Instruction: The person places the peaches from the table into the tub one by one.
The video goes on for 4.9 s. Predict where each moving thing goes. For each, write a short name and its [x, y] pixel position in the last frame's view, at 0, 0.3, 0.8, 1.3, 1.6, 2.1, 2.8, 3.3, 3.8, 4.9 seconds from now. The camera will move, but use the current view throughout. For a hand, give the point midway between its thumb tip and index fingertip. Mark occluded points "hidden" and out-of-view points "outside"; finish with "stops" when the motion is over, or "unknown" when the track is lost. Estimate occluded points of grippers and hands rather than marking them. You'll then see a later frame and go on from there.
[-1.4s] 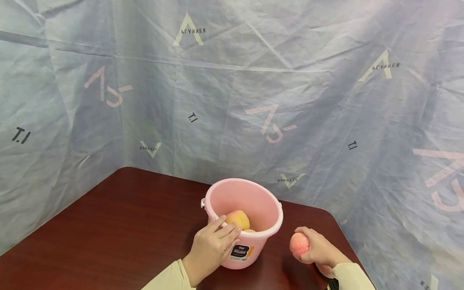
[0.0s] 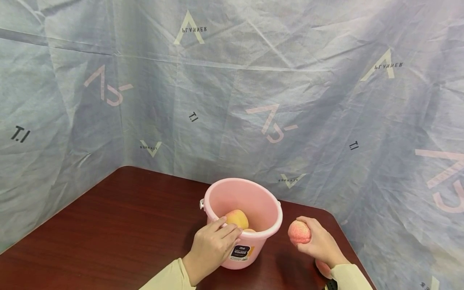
pink peach: [299, 233] [300, 230] [301, 226] [302, 222] [304, 219] [304, 216] [300, 208] [294, 203] [284, 200] [269, 202]
right hand: [298, 233] [299, 230] [300, 227] [301, 223] [303, 219] [303, 216] [299, 208] [293, 203] [283, 201] [266, 202]

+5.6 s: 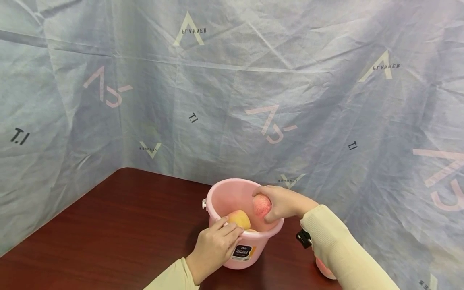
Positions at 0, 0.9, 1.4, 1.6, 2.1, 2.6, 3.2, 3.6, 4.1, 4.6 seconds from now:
pink peach: [263, 206] [249, 206] [246, 203] [246, 203] [246, 198] [246, 198] [244, 199] [245, 201] [244, 220] [244, 220]
right hand: [261, 208] [248, 210] [244, 207] [245, 206] [245, 201] [244, 202] [242, 205] [243, 206] [245, 203] [252, 206]

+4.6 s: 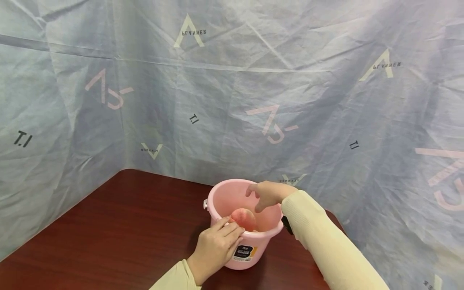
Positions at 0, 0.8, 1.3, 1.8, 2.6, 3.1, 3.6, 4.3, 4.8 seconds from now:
right hand: [253, 206] [266, 211] [275, 212] [294, 220] [306, 234] [307, 243] [303, 255] [308, 256] [319, 257]

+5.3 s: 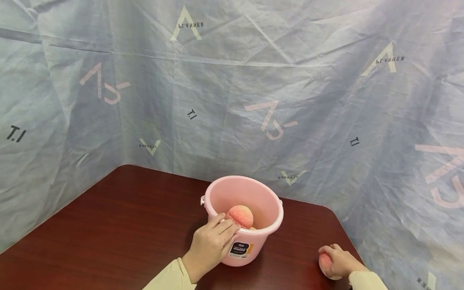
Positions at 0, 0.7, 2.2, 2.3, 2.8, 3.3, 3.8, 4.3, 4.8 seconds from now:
pink peach: [330, 266] [324, 279] [319, 265] [318, 263] [312, 260] [306, 251] [304, 237] [304, 233] [303, 225]
right hand: [325, 263] [323, 281] [316, 265] [315, 262] [310, 260] [306, 252] [305, 239] [303, 233] [302, 224]

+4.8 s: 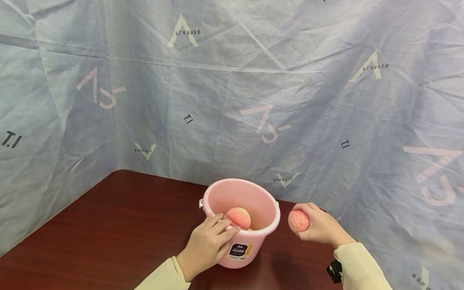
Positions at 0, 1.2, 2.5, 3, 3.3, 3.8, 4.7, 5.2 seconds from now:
pink peach: [300, 222] [294, 211] [278, 208] [270, 205] [261, 201] [254, 204] [243, 201] [243, 198]
right hand: [298, 224] [293, 213] [273, 210] [265, 205] [258, 203] [252, 205] [240, 206] [241, 202]

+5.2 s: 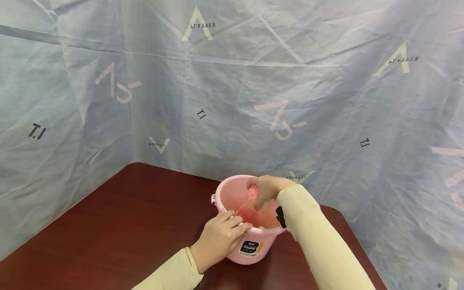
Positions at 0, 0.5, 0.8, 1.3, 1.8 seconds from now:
pink peach: [255, 196] [257, 199] [256, 199] [258, 204] [267, 217]

